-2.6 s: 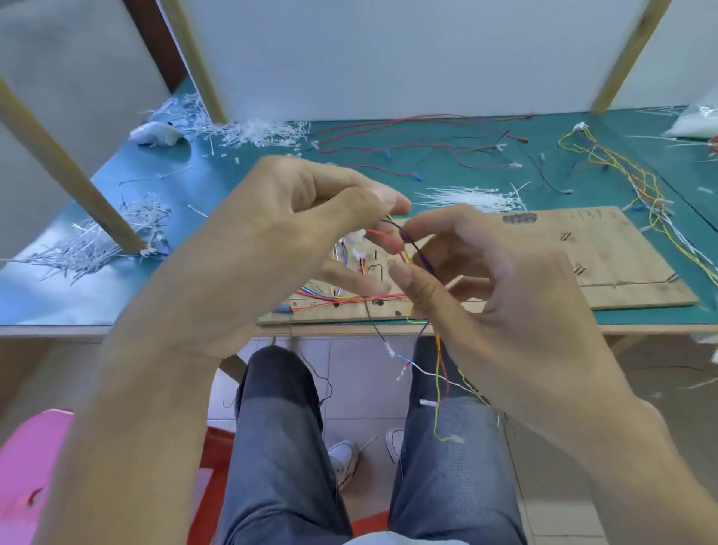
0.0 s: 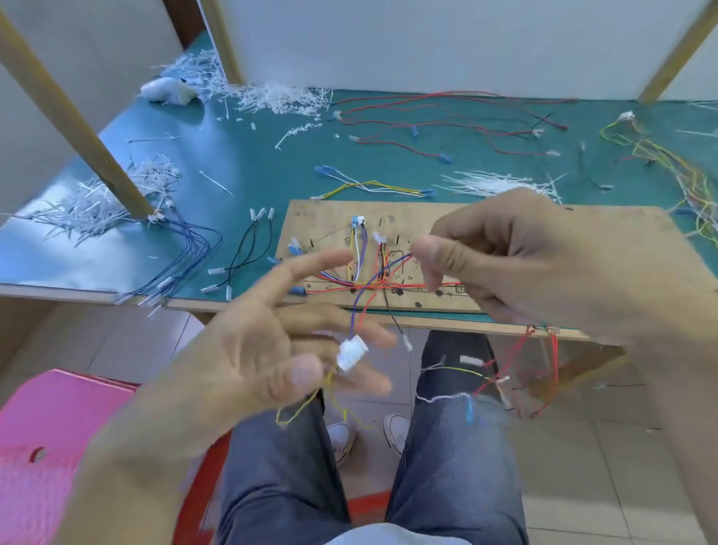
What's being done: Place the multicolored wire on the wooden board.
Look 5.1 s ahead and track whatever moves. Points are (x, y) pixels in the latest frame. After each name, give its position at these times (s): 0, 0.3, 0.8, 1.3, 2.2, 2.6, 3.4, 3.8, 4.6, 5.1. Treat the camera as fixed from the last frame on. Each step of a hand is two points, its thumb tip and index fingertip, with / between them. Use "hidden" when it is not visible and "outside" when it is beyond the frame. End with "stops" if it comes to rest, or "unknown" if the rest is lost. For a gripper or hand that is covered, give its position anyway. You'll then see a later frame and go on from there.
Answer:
multicolored wire harness with white connector: (376, 283) (370, 294) (330, 282) (317, 270) (348, 286) (371, 287) (383, 290) (385, 287) (346, 283) (364, 286)
left hand: (334, 372)/(364, 276) (342, 378)/(353, 284) (264, 263)/(267, 271) (271, 252)/(269, 257) (284, 259)/(278, 262) (276, 264)/(275, 268) (278, 265)/(274, 271) (274, 268)/(275, 269) (405, 320)/(425, 277) (419, 329)/(424, 281)
right hand: (418, 234)/(439, 288) (418, 257)/(430, 283) (385, 283)/(393, 291) (358, 272)/(360, 274) (410, 301)/(416, 304) (450, 305)/(461, 310) (501, 347)/(482, 309) (512, 287)/(497, 298) (517, 289)/(507, 289) (472, 236)/(477, 240)

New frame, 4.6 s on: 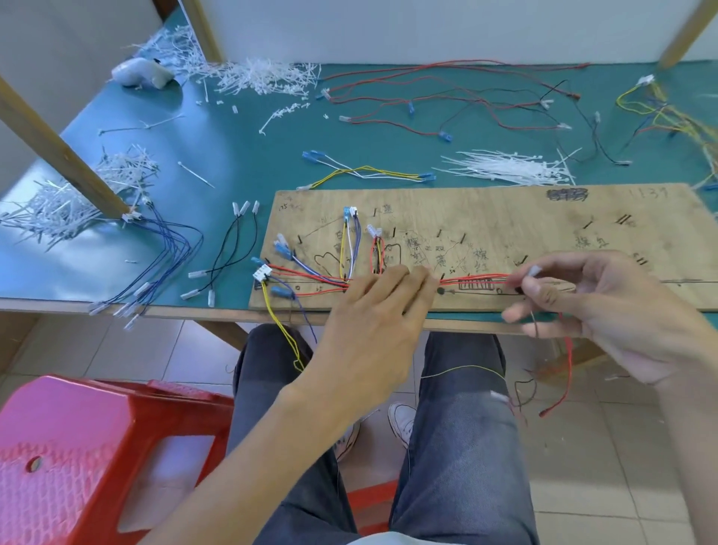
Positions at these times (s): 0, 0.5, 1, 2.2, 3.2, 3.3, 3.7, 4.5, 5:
multicolored wire harness with white connector: (337, 285) (358, 286) (358, 285) (399, 286) (391, 287) (390, 287) (393, 287) (408, 285) (448, 283)
left hand: (403, 323)/(424, 275) (419, 332)/(424, 279) (451, 343)/(431, 282) (368, 282)/(376, 289) (380, 221)/(385, 223) (376, 214)/(379, 220) (377, 218)/(388, 222) (390, 239)/(413, 242) (409, 297)/(422, 278)
right hand: (528, 289)/(516, 287) (476, 226)/(481, 231) (457, 224)/(461, 225) (438, 283)/(436, 279) (421, 305)/(425, 304) (424, 303)/(429, 307) (432, 303)/(437, 310) (453, 321)/(448, 319) (475, 308)/(472, 306)

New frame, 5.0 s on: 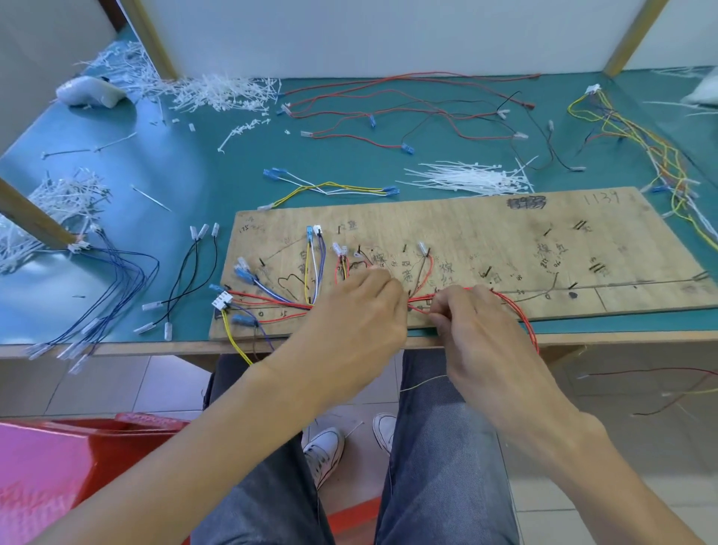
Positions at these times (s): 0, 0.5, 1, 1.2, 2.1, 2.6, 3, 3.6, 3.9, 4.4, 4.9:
multicolored wire harness with white connector: (415, 299) (324, 307) (321, 308) (326, 307) (291, 308) (323, 308) (321, 306) (316, 311) (315, 310) (315, 309) (304, 312)
left hand: (377, 316)/(390, 294) (388, 340)/(402, 281) (390, 335)/(411, 277) (390, 335)/(415, 276) (339, 367)/(405, 321) (248, 363)/(263, 363) (254, 370)/(268, 371) (282, 338)/(276, 346) (286, 360)/(274, 358) (249, 385)/(255, 382) (243, 383)/(270, 373)
right hand: (443, 323)/(440, 321) (493, 282)/(488, 282) (500, 292)/(493, 294) (500, 317)/(488, 301) (434, 345)/(478, 301) (333, 411)/(327, 394) (296, 402)/(292, 387) (339, 405)/(348, 409) (336, 410)/(330, 391) (311, 403)/(283, 383) (336, 413)/(319, 404)

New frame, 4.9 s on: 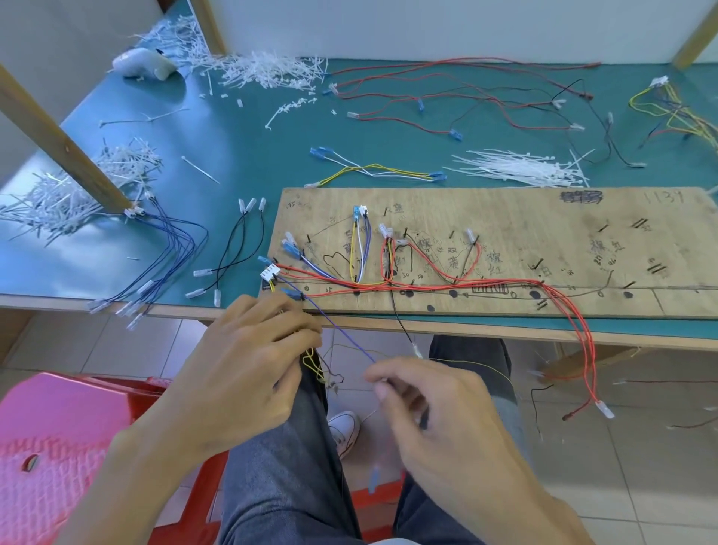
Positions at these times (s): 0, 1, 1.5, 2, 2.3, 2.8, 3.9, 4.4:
multicolored wire harness with white connector: (353, 289) (376, 282) (368, 283) (357, 283) (356, 282) (341, 286) (313, 279) (348, 287)
left hand: (290, 353)/(314, 346) (327, 359)/(349, 276) (331, 358)/(346, 280) (343, 370)/(341, 283) (343, 278)/(332, 232) (308, 221)/(304, 232) (293, 241)/(307, 240) (291, 240)/(312, 239)
right hand: (383, 389)/(366, 379) (418, 235)/(417, 239) (368, 198)/(372, 206) (356, 209)/(366, 204) (352, 216)/(357, 211) (353, 208)/(358, 216) (315, 303)/(317, 312) (384, 322)/(392, 334)

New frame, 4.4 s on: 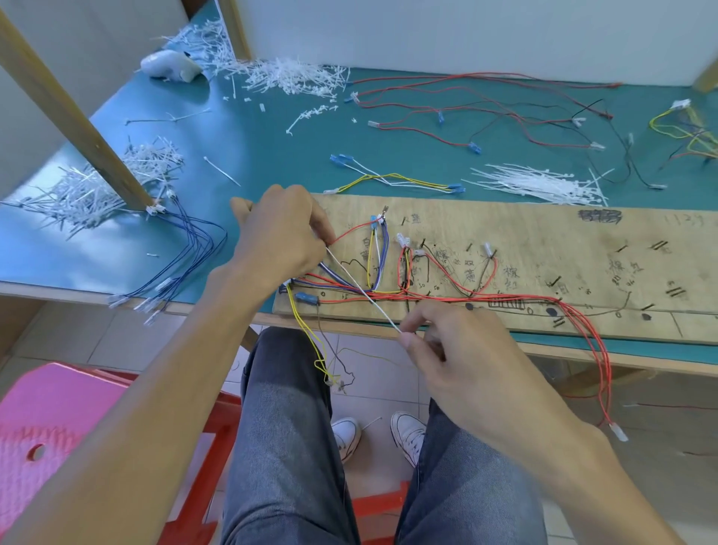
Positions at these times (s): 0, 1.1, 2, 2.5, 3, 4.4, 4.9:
multicolored wire harness with white connector: (365, 294) (415, 298) (417, 298) (413, 298) (409, 296) (381, 294) (370, 294)
left hand: (309, 245)/(330, 244) (339, 353)/(376, 290) (347, 346)/(377, 292) (349, 351)/(378, 291) (350, 361)/(378, 284) (305, 332)/(308, 322) (314, 343)/(301, 334)
right hand: (400, 331)/(407, 344) (546, 312)/(560, 330) (559, 292)/(558, 285) (547, 279)/(554, 275) (548, 281)/(551, 275) (490, 316)/(473, 296) (330, 370)/(333, 342)

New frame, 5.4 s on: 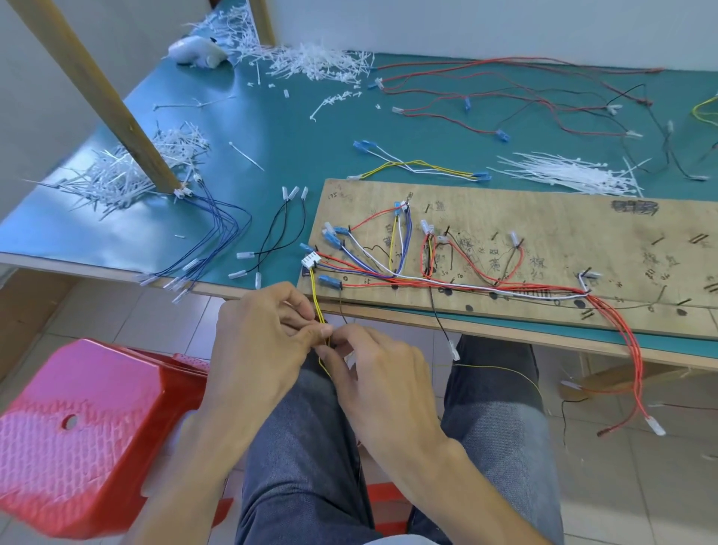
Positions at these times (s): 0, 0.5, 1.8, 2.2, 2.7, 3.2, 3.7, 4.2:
multicolored wire harness with white connector: (387, 279) (390, 279) (419, 284) (421, 284) (428, 277) (431, 280) (437, 278) (437, 286)
left hand: (335, 328)/(314, 310) (332, 321)/(317, 313) (337, 282)/(330, 281) (329, 282)/(329, 267) (320, 287)/(319, 270) (299, 326)/(308, 314) (276, 340)/(309, 312) (277, 322)/(290, 303)
right hand: (318, 346)/(328, 343) (329, 340)/(342, 367) (539, 334)/(512, 321) (598, 325)/(552, 322) (624, 299)/(588, 287) (634, 289)/(593, 261) (648, 276)/(595, 252) (593, 303)/(585, 303)

